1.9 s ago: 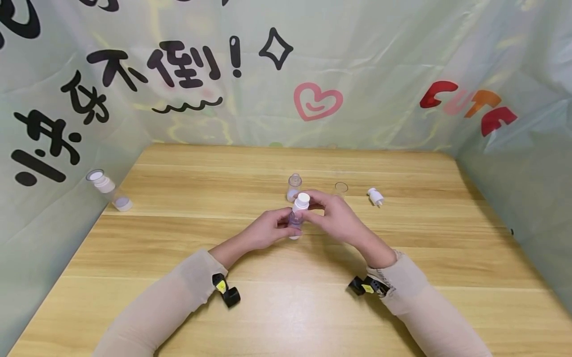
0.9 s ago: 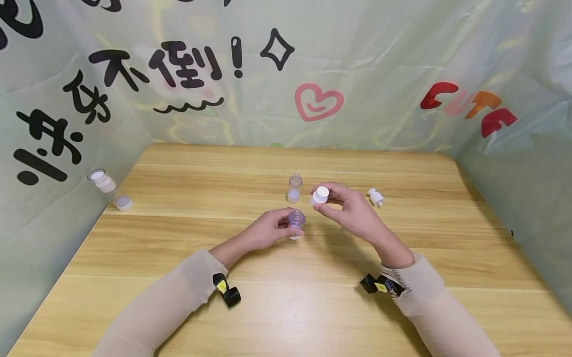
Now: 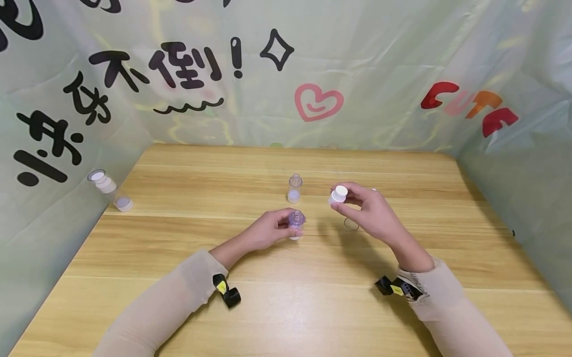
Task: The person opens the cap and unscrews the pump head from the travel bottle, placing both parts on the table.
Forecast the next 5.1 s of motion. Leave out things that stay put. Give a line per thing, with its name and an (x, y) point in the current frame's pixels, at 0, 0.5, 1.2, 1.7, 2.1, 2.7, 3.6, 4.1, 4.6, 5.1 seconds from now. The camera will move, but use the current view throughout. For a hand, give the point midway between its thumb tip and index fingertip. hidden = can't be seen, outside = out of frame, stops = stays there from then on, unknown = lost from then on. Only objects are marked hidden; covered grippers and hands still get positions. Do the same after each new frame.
white pump head: (339, 195) (357, 196) (380, 206) (387, 218) (389, 226) (391, 231) (388, 232) (385, 233) (390, 233) (390, 232)
left hand: (308, 229) (308, 229) (308, 229) (308, 230) (308, 229) (308, 229) (308, 226) (306, 225) (289, 219) (257, 203)
right hand: (338, 199) (356, 199) (381, 208) (388, 222) (390, 229) (393, 231) (391, 229) stops

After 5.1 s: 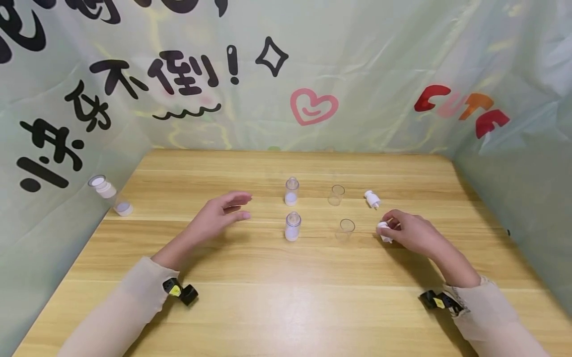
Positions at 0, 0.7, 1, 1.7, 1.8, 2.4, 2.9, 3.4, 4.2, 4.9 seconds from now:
clear travel bottle: (119, 203) (119, 203) (119, 203) (119, 203) (119, 203) (119, 203) (121, 204) (132, 206) (158, 213) (175, 222)
clear plastic cap: (99, 183) (99, 183) (99, 183) (99, 183) (99, 183) (99, 183) (103, 183) (116, 186) (144, 194) (162, 202)
white pump head: (105, 188) (105, 188) (105, 188) (105, 188) (105, 188) (105, 188) (109, 188) (120, 191) (148, 198) (165, 206)
left hand: (254, 206) (199, 195) (172, 197) (123, 205) (116, 203) (112, 192) (123, 194) (137, 197) (162, 206) (179, 212)
right hand: (385, 227) (386, 219) (385, 217) (381, 205) (380, 204) (366, 201) (349, 200) (329, 203) (293, 208) (263, 216)

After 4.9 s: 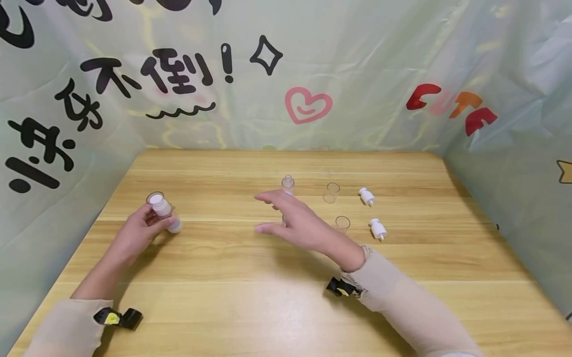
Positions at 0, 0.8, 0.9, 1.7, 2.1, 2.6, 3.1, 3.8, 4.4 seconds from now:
clear travel bottle: (171, 221) (188, 232) (190, 233) (206, 241) (214, 246) (226, 249) (239, 252) (261, 256) (279, 258)
clear plastic cap: (157, 201) (177, 212) (179, 213) (197, 222) (206, 225) (220, 229) (235, 232) (259, 237) (278, 239)
white pump head: (161, 205) (180, 216) (182, 217) (200, 226) (208, 229) (221, 233) (236, 236) (259, 240) (278, 242)
left hand: (174, 212) (197, 226) (199, 227) (214, 238) (223, 242) (237, 247) (252, 248) (273, 255) (290, 260)
right hand: (259, 214) (228, 227) (225, 228) (208, 232) (209, 230) (220, 235) (235, 238) (259, 243) (279, 244)

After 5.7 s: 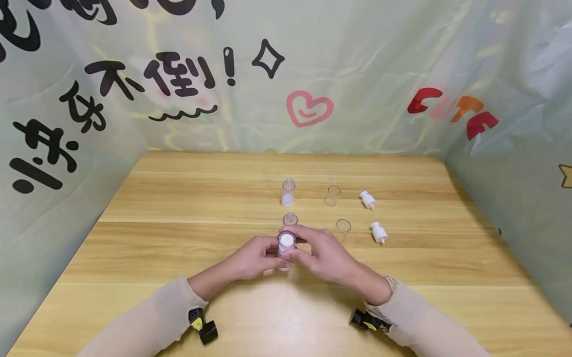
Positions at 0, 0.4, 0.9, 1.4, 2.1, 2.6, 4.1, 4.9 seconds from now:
clear plastic cap: (287, 241) (286, 241) (304, 221) (323, 227) (341, 240) (342, 249) (342, 254) hidden
right hand: (284, 246) (286, 244) (302, 225) (321, 228) (341, 244) (344, 251) (344, 253) (328, 236)

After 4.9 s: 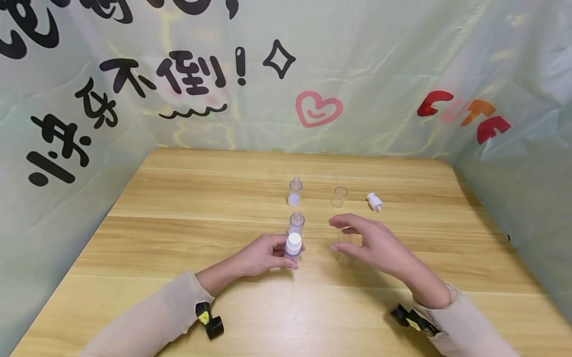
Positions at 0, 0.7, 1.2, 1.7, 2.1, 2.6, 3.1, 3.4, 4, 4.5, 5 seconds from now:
right hand: (335, 236) (301, 235) (293, 241) (289, 246) (290, 249) (289, 251) (297, 243) (292, 245) stops

